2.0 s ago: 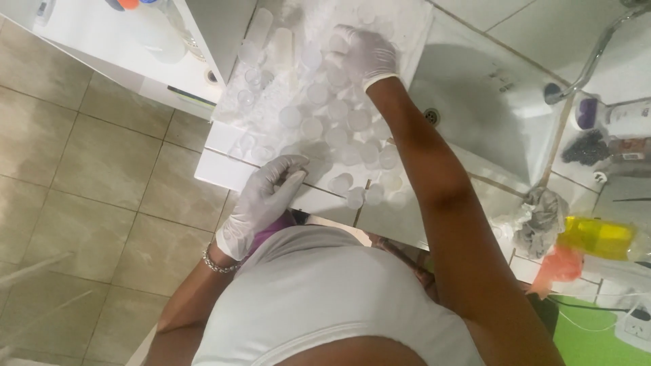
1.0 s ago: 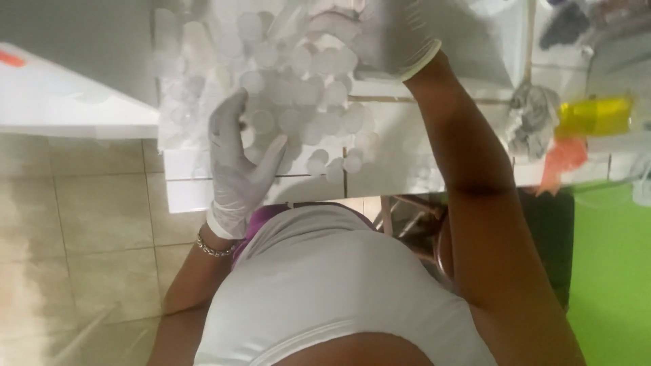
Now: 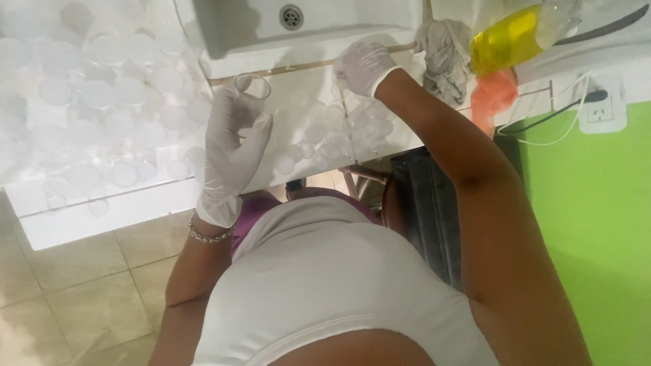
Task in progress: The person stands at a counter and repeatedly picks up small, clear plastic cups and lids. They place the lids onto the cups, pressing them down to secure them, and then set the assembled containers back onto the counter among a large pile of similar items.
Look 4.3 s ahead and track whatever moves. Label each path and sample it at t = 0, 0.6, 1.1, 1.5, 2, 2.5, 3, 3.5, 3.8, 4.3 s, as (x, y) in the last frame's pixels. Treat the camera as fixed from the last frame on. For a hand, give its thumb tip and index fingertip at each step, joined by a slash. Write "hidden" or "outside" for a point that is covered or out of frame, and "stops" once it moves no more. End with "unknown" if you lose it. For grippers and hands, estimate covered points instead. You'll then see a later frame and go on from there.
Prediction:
clear plastic cup: (247, 97) (267, 117) (206, 115) (198, 106) (192, 114) (127, 140) outside outside outside (64, 21)
translucent round lid: (343, 76) (284, 97) (201, 107) (187, 104) (182, 114) (132, 134) outside outside outside (38, 12)
left hand: (265, 117)/(251, 85) (278, 137)/(266, 111) (225, 134)/(196, 99) (211, 123)/(190, 96) (199, 128)/(181, 101) (156, 153)/(98, 110) outside outside outside outside
right hand: (347, 74)/(344, 81) (298, 97)/(299, 93) (206, 135)/(199, 87) (184, 121)/(178, 78) (185, 138)/(167, 87) (144, 145)/(101, 101) outside (18, 107)/outside outside (97, 20)/outside

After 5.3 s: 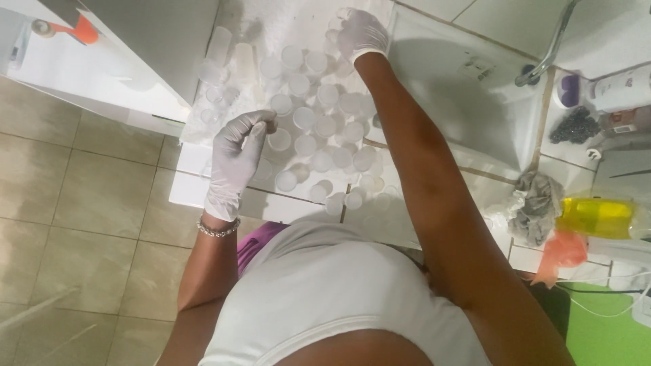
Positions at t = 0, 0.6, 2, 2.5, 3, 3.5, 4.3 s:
clear plastic cup: (337, 39) (396, 125) (464, 191) (461, 199) (459, 199) (453, 196) (422, 179)
translucent round lid: hidden hidden (481, 186) (474, 196) (471, 198) (469, 192) (417, 180)
left hand: (263, 124)/(273, 115) (383, 151)/(365, 84) (461, 205)/(465, 175) (453, 210)/(467, 184) (460, 210)/(472, 185) (450, 205)/(455, 178) (416, 190)/(424, 171)
right hand: (333, 33)/(337, 16) (405, 130)/(402, 101) (489, 186)/(475, 174) (485, 192)/(467, 176) (481, 190)/(472, 165) (453, 204)/(460, 171) (405, 186)/(412, 178)

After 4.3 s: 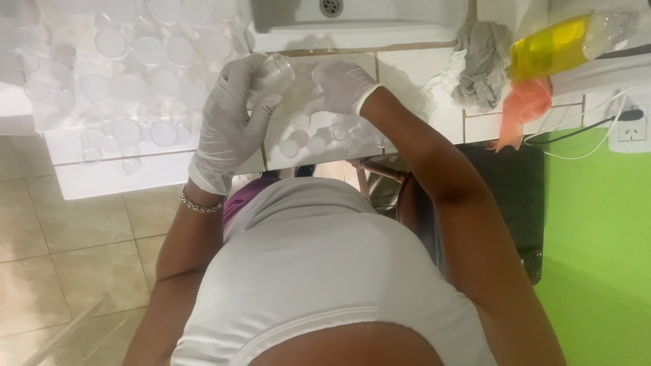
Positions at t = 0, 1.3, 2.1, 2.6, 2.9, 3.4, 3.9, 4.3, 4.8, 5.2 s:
clear plastic cup: (271, 77) (307, 83) (246, 86) hidden hidden hidden hidden hidden hidden hidden
translucent round lid: hidden (314, 70) (261, 77) hidden hidden hidden hidden hidden hidden hidden
clear plastic cup: hidden hidden hidden hidden hidden outside (284, 58) (308, 60) (307, 63) (322, 69)
translucent round lid: hidden hidden hidden hidden hidden hidden hidden hidden (399, 72) (395, 47)
left hand: (271, 94)/(265, 66) (308, 99)/(296, 69) (266, 102)/(235, 62) (150, 129)/(93, 107) (123, 130)/(68, 110) (152, 113)/(100, 87) (300, 80)/(288, 37) (316, 84)/(314, 53) (315, 86)/(308, 54) (325, 92)/(320, 55)
right hand: (306, 94)/(315, 83) (308, 98)/(314, 57) (254, 101)/(231, 54) unknown

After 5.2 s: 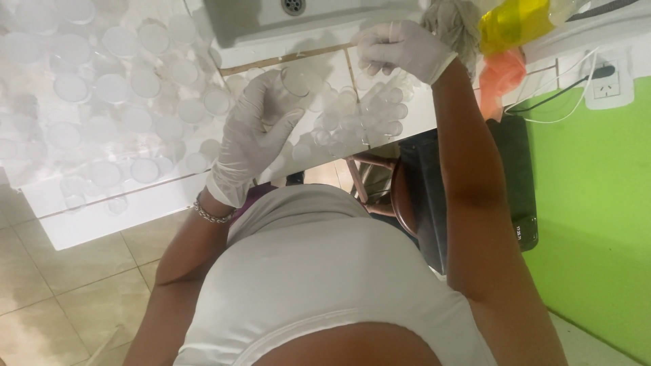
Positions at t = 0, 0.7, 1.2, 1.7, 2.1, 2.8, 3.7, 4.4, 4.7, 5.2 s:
clear plastic cup: (290, 87) (290, 104) (286, 110) (293, 114) (289, 120) (248, 188) outside (279, 239) (320, 171) (325, 131)
translucent round lid: (360, 49) (304, 97) (299, 108) (310, 112) (306, 117) (297, 166) (254, 196) hidden hidden hidden
translucent round lid: hidden hidden hidden hidden hidden hidden hidden hidden (381, 70) (381, 44)
left hand: (297, 109)/(286, 73) (297, 110)/(278, 94) (298, 111)/(272, 106) (296, 112)/(275, 104) (282, 118)/(272, 104) (263, 194)/(234, 183) (226, 364)/outside (291, 243)/(271, 241) (330, 179)/(311, 167) (335, 143)/(313, 126)
right hand: (363, 53)/(352, 45) (290, 122)/(288, 67) (290, 116)/(287, 84) (295, 135)/(296, 85) (301, 136)/(291, 94) (296, 162)/(280, 146) (248, 203)/(259, 182) (386, 117)/(378, 103) (378, 72)/(390, 57) (387, 40)/(372, 32)

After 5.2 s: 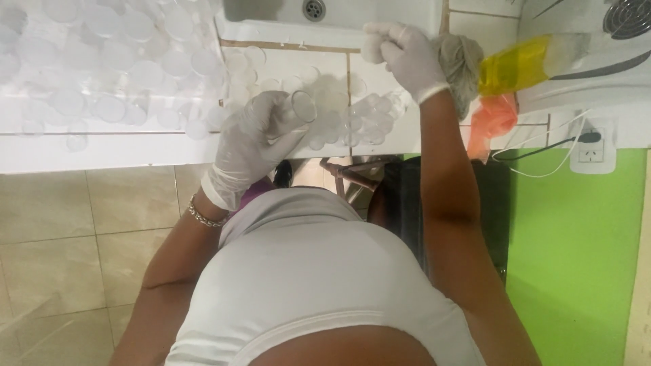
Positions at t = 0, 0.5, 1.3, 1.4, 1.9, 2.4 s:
clear plastic cup: (295, 110) (265, 98) (224, 93) (226, 91) outside hidden
translucent round lid: (373, 48) (264, 68) (241, 88) (248, 90) outside hidden
left hand: (303, 126)/(284, 102) (281, 112)/(257, 89) (245, 101)/(225, 79) (244, 103)/(220, 67) (175, 143)/(170, 125) (133, 165)/(118, 148)
right hand: (379, 44)/(368, 34) (283, 74)/(260, 54) (234, 104)/(218, 47) (235, 105)/(217, 52) outside unknown

